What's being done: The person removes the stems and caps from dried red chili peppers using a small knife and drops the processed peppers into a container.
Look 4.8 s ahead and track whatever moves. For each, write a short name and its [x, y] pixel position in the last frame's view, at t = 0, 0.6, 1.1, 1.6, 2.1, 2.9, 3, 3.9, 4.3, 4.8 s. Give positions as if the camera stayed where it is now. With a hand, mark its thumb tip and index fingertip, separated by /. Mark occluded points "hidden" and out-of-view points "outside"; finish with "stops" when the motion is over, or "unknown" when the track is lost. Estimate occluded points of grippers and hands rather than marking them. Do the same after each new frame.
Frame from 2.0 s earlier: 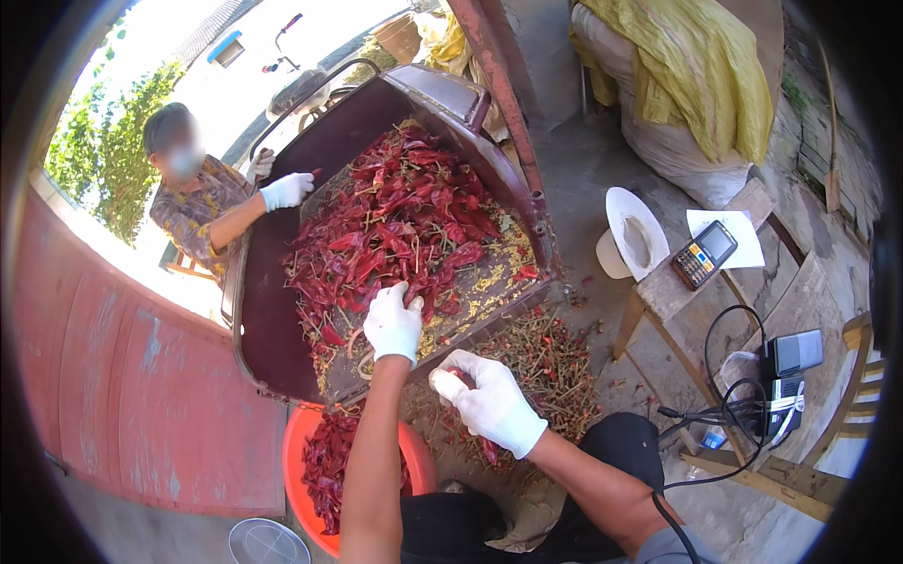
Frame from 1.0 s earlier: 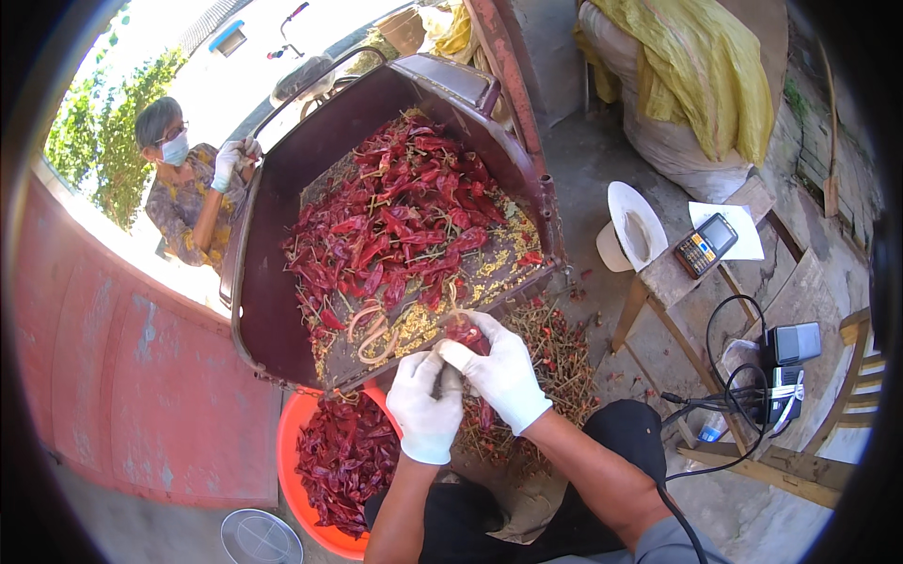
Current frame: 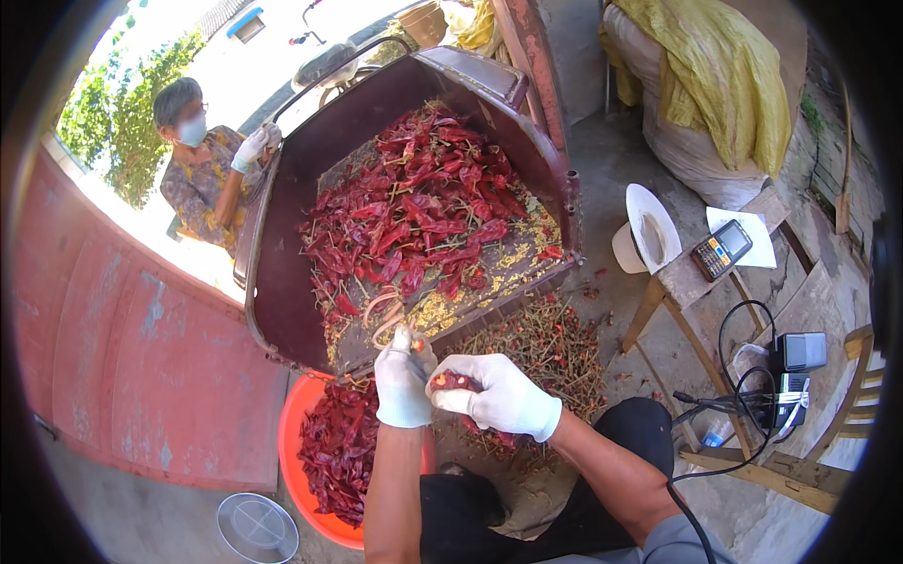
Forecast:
bunch of dried red chilies: [466, 392] [474, 368] [494, 332] [474, 366] [478, 379] [461, 401] [454, 403] [459, 375] [468, 357] [467, 360]
dried red chili pepper: hidden [439, 259] [482, 312] [467, 357] [469, 358] [458, 399] [450, 403] hidden hidden hidden
dried red chili pepper: hidden hidden hidden hidden hidden hidden hidden [438, 280] [420, 275] [457, 353]
left hand: [397, 322]/[415, 337] [440, 264]/[436, 258] [462, 343]/[459, 332] [462, 384]/[457, 364] [447, 379]/[445, 362] [403, 349]/[422, 355] [404, 336]/[416, 345] [441, 291]/[430, 280] [419, 284]/[415, 282] [429, 350]/[435, 345]
right hand: [435, 397]/[434, 395] [446, 365]/[441, 357] [472, 319]/[474, 307] [446, 376]/[456, 336] [444, 379]/[450, 372] [447, 406]/[446, 393] [442, 410]/[438, 394] [439, 386]/[442, 363] [447, 366]/[451, 339] [451, 368]/[451, 332]

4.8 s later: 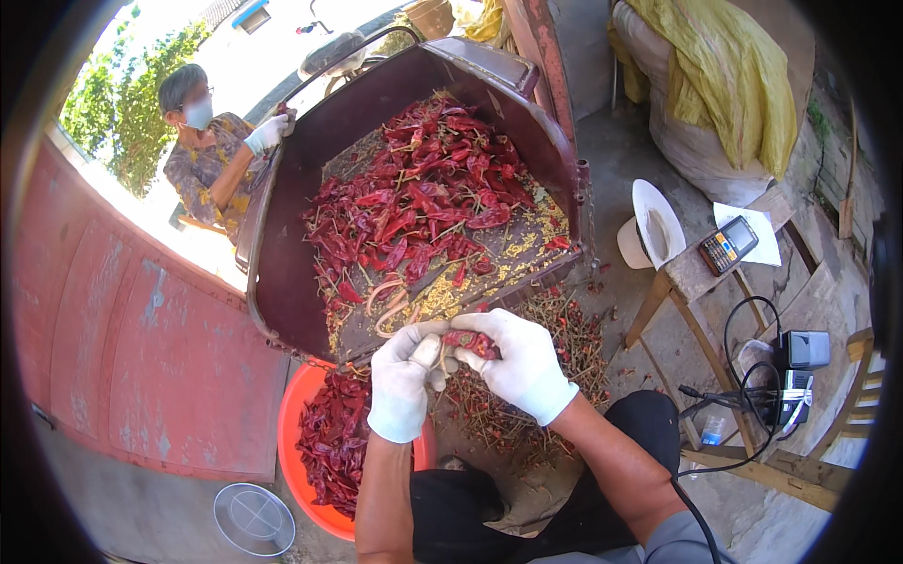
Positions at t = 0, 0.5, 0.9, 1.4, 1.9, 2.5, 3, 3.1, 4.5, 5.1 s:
scissors with tan handles: [397, 299] [397, 299] [397, 299] [397, 301] [402, 317] [428, 340] [448, 352] [448, 353] [437, 372] [445, 359]
bunch of dried red chilies: [474, 347] [476, 350] [483, 353] [489, 340] [496, 326] [492, 327] [482, 350] [485, 352] [488, 345] [495, 340]
dried red chili pepper: [464, 340] [467, 346] [465, 340] [470, 328] [479, 318] [479, 322] [479, 347] [482, 349] hidden hidden
left hand: [436, 336]/[442, 331] [442, 348]/[434, 337] [335, 311]/[355, 325] [395, 323]/[385, 302] [398, 324]/[395, 313] [456, 356]/[437, 332] [467, 358]/[458, 339] [467, 363]/[460, 345] [446, 372]/[444, 326] [451, 369]/[444, 326]
right hand: [458, 355]/[459, 318] [451, 361]/[460, 336] [457, 356]/[463, 347] [468, 342]/[476, 326] [475, 329]/[482, 314] [479, 331]/[484, 308] [480, 354]/[477, 333] [480, 359]/[478, 337] [472, 351]/[471, 335] [469, 342]/[473, 328]

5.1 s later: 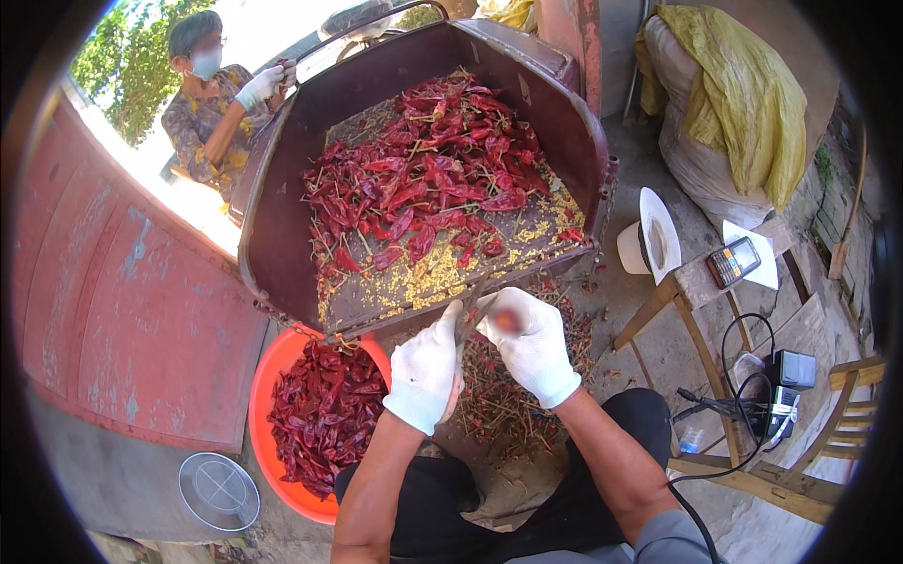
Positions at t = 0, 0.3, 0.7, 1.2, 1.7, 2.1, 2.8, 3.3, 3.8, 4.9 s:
scissors with tan handles: [461, 336] [437, 320] [411, 273] stops
bunch of dried red chilies: [505, 323] [517, 313] [535, 312] [523, 308] [491, 321] [488, 335] [482, 371] [458, 406] [469, 399] [498, 323]
dried red chili pepper: hidden hidden hidden [387, 243] [452, 296] [474, 321] [465, 351] hidden hidden hidden
dried red chili pepper: hidden hidden hidden hidden hidden hidden hidden hidden [455, 256] [439, 285]
left hand: [450, 350]/[447, 303] [440, 335]/[424, 321] [401, 301]/[393, 280] [399, 259]/[393, 254] [440, 303]/[444, 310] [416, 318]/[439, 330] [445, 324]/[454, 325] [437, 310]/[452, 315] [457, 269]/[450, 264] [433, 299]/[435, 296]
right hand: [478, 322]/[484, 308] [508, 287]/[508, 288] [514, 282]/[515, 290] [501, 283]/[502, 292] [467, 327]/[474, 269] [463, 342]/[469, 326] [460, 370]/[459, 372] [452, 415]/[443, 403] [449, 412]/[438, 389] [479, 314]/[473, 310]

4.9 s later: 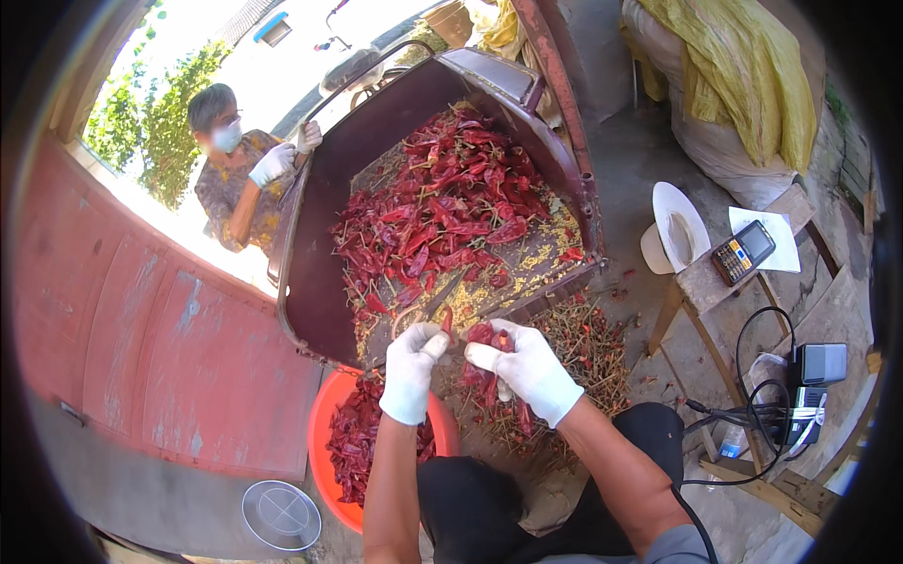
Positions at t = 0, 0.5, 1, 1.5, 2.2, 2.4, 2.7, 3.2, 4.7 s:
bunch of dried red chilies: [491, 355] [485, 359] [437, 381] hidden hidden hidden hidden hidden hidden
bunch of dried red chilies: hidden hidden hidden hidden hidden hidden hidden [451, 263] [473, 368]
left hand: [443, 336]/[446, 333] [501, 387]/[457, 340] [441, 399]/[419, 372] [377, 377]/[368, 362] [378, 297]/[392, 271] [342, 280]/[362, 253] [427, 261]/[428, 251] [452, 269]/[443, 260] [455, 354]/[464, 356]
right hand: [469, 350]/[470, 344] [470, 351]/[469, 341] [435, 399]/[452, 367] [442, 388]/[436, 385] [431, 427]/[409, 421] [432, 448]/[410, 443] [439, 451]/[424, 449] [450, 395]/[438, 393] [469, 380]/[481, 371]

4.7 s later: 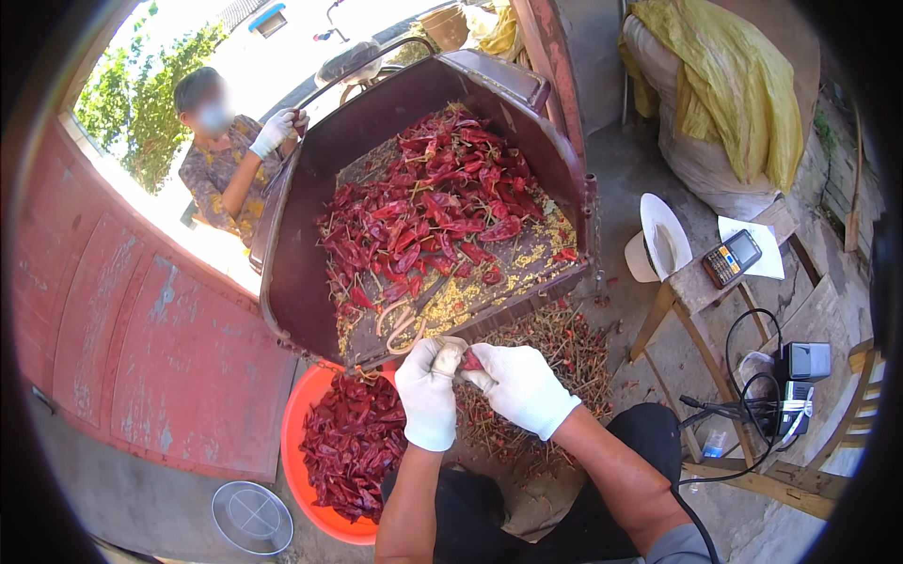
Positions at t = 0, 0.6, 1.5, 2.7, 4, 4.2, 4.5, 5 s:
bunch of dried red chilies: [470, 361] [466, 370] [451, 371] [488, 347] [458, 393] [463, 376] [473, 360] [503, 342]
dried red chili pepper: hidden hidden hidden [454, 309] [443, 379] hidden hidden hidden
dried red chili pepper: hidden hidden hidden hidden hidden hidden [472, 252] [458, 301]
left hand: [453, 345]/[461, 348] [443, 351]/[448, 348] [349, 329]/[363, 325] [426, 310]/[432, 310] [444, 295]/[446, 289] [457, 272]/[464, 258] [466, 260]/[469, 248] [458, 314]/[446, 311]
right hand: [466, 374]/[477, 365] [458, 378]/[456, 395] [452, 392]/[452, 370] [466, 346]/[479, 303] [447, 389]/[430, 381] [455, 374]/[439, 362] [456, 363]/[444, 358] [483, 327]/[489, 302]

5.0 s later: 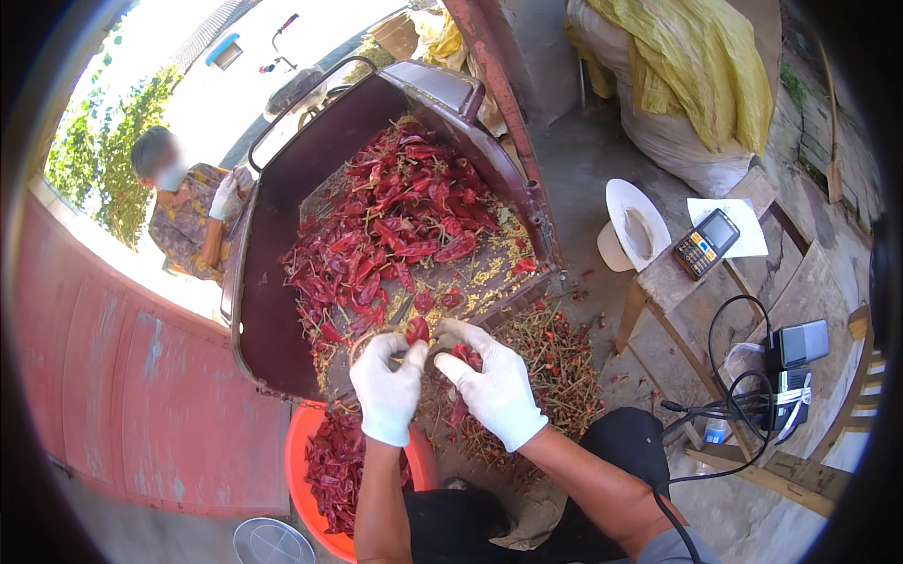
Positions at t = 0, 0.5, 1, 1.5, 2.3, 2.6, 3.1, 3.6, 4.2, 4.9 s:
bunch of dried red chilies: [464, 371] [450, 390] [440, 409] [439, 420] [456, 386] [453, 386] [453, 385] [446, 394] [455, 376] [458, 398]
dried red chili pepper: [418, 331] [441, 374] [429, 400] hidden hidden hidden hidden hidden hidden hidden
dried red chili pepper: hidden hidden hidden hidden [413, 308] [409, 363] [445, 372] hidden hidden hidden
dried red chili pepper: [453, 298] [453, 298] [453, 298] [453, 298] [453, 298] [453, 298] [453, 298] [450, 284] [416, 336] [437, 387]
left hand: [419, 345]/[408, 342] [414, 396]/[411, 384] [407, 386]/[413, 387] [367, 345]/[383, 357] [409, 315]/[402, 309] [410, 372]/[398, 360] [412, 386]/[404, 371] [445, 295]/[442, 280] [416, 351]/[416, 345] [389, 393]/[402, 378]
right hand: [440, 360]/[446, 330] [433, 387]/[432, 364] [422, 416]/[421, 408] [406, 430]/[406, 421] [427, 383]/[431, 376] [427, 377]/[429, 356] [430, 382]/[434, 365] [427, 398]/[422, 384] [442, 377]/[430, 336] [432, 385]/[427, 373]

